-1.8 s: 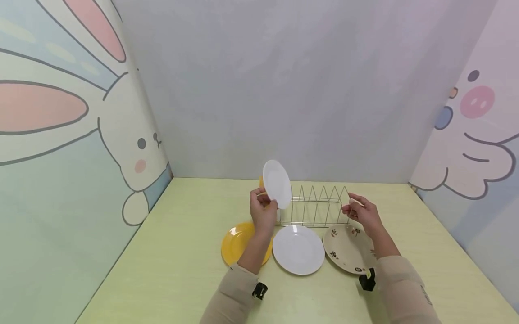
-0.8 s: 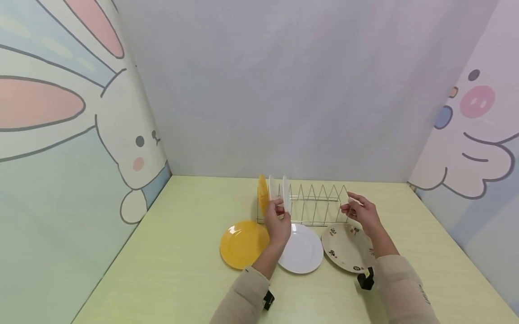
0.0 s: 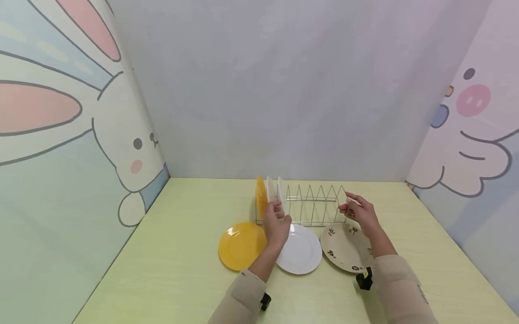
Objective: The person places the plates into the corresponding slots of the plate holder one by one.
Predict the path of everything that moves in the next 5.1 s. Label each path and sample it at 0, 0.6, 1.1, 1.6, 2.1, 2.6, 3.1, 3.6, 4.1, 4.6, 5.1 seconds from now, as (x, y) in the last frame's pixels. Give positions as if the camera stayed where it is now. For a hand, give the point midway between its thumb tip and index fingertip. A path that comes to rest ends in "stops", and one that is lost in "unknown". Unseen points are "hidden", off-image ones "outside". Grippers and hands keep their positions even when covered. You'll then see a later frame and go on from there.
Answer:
yellow plate: (243, 246) (243, 246) (243, 246) (243, 246) (243, 246) (243, 246) (243, 246) (242, 244) (237, 233) (237, 229) (233, 218)
left hand: (286, 211) (296, 225) (279, 231) (256, 230) (233, 233) (223, 234) (224, 242) (222, 236) (215, 227) (215, 229) (211, 224)

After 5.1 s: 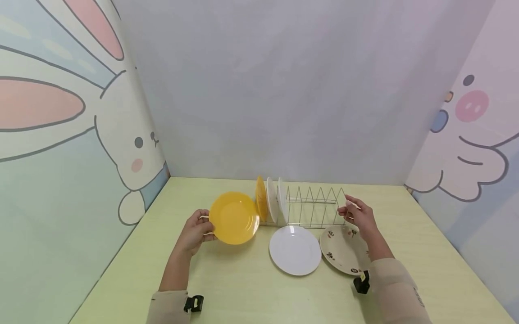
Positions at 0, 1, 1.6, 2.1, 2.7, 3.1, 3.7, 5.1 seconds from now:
yellow plate: (234, 218) (232, 192) (255, 186) (263, 183) (273, 183) (281, 183) (286, 189) (293, 198)
left hand: (211, 224) (213, 206) (239, 200) (248, 197) (261, 195) (273, 196) (283, 201) (294, 211)

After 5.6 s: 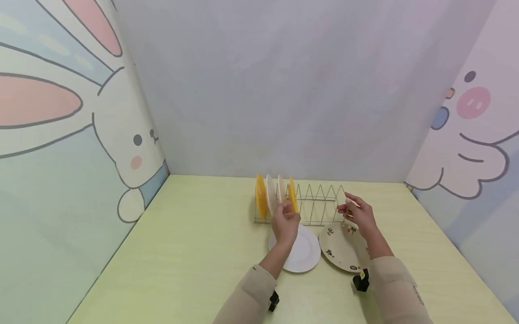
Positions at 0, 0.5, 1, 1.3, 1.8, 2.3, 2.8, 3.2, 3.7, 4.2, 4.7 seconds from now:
white plate: (298, 249) (298, 249) (298, 249) (298, 249) (298, 249) (298, 249) (296, 249) (295, 248) (290, 244) (291, 244) (293, 235)
left hand: (296, 211) (299, 223) (286, 224) (280, 226) (276, 234) (276, 236) (276, 242) (278, 236) (272, 234) (273, 233) (274, 228)

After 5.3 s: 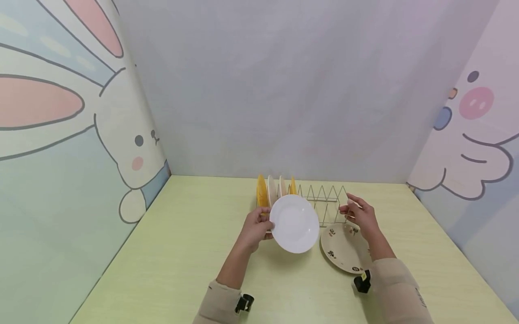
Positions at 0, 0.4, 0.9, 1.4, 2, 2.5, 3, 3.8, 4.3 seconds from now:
white plate: (294, 223) (291, 206) (295, 191) (298, 186) (302, 188) (304, 192) (306, 197) stops
left hand: (274, 220) (275, 209) (284, 198) (293, 194) (298, 195) (303, 201) (307, 206) (309, 208) (313, 215)

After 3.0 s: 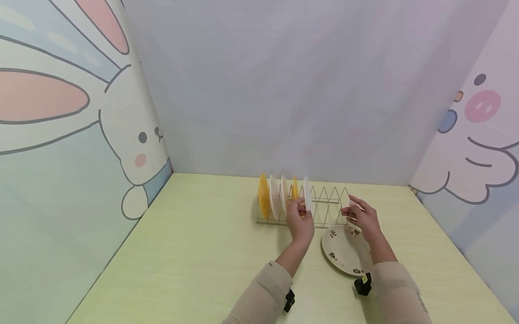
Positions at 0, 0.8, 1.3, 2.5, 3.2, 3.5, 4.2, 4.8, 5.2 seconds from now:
left hand: (309, 207) (311, 208) (315, 215) (328, 244) (331, 244) (331, 246) (329, 250) (327, 239) (325, 236)
right hand: (354, 200) (354, 201) (358, 201) (362, 230) (385, 235) (392, 237) (395, 238) (395, 230) (395, 227)

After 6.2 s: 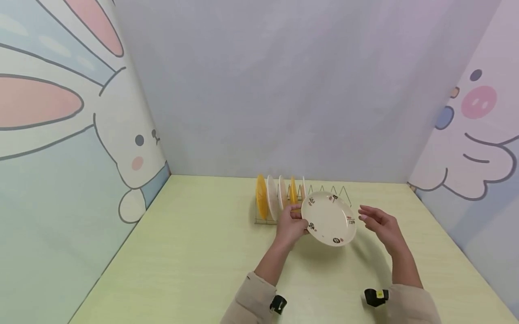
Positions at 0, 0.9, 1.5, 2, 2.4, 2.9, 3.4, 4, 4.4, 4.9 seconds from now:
cream floral plate: (328, 219) (319, 201) (310, 190) (306, 184) (308, 183) (311, 187) (315, 192) (319, 195) (318, 192) (317, 190)
left hand: (307, 217) (299, 200) (294, 188) (292, 178) (295, 177) (302, 178) (311, 183) (322, 191) (325, 194) (325, 197)
right hand: (365, 214) (352, 204) stops

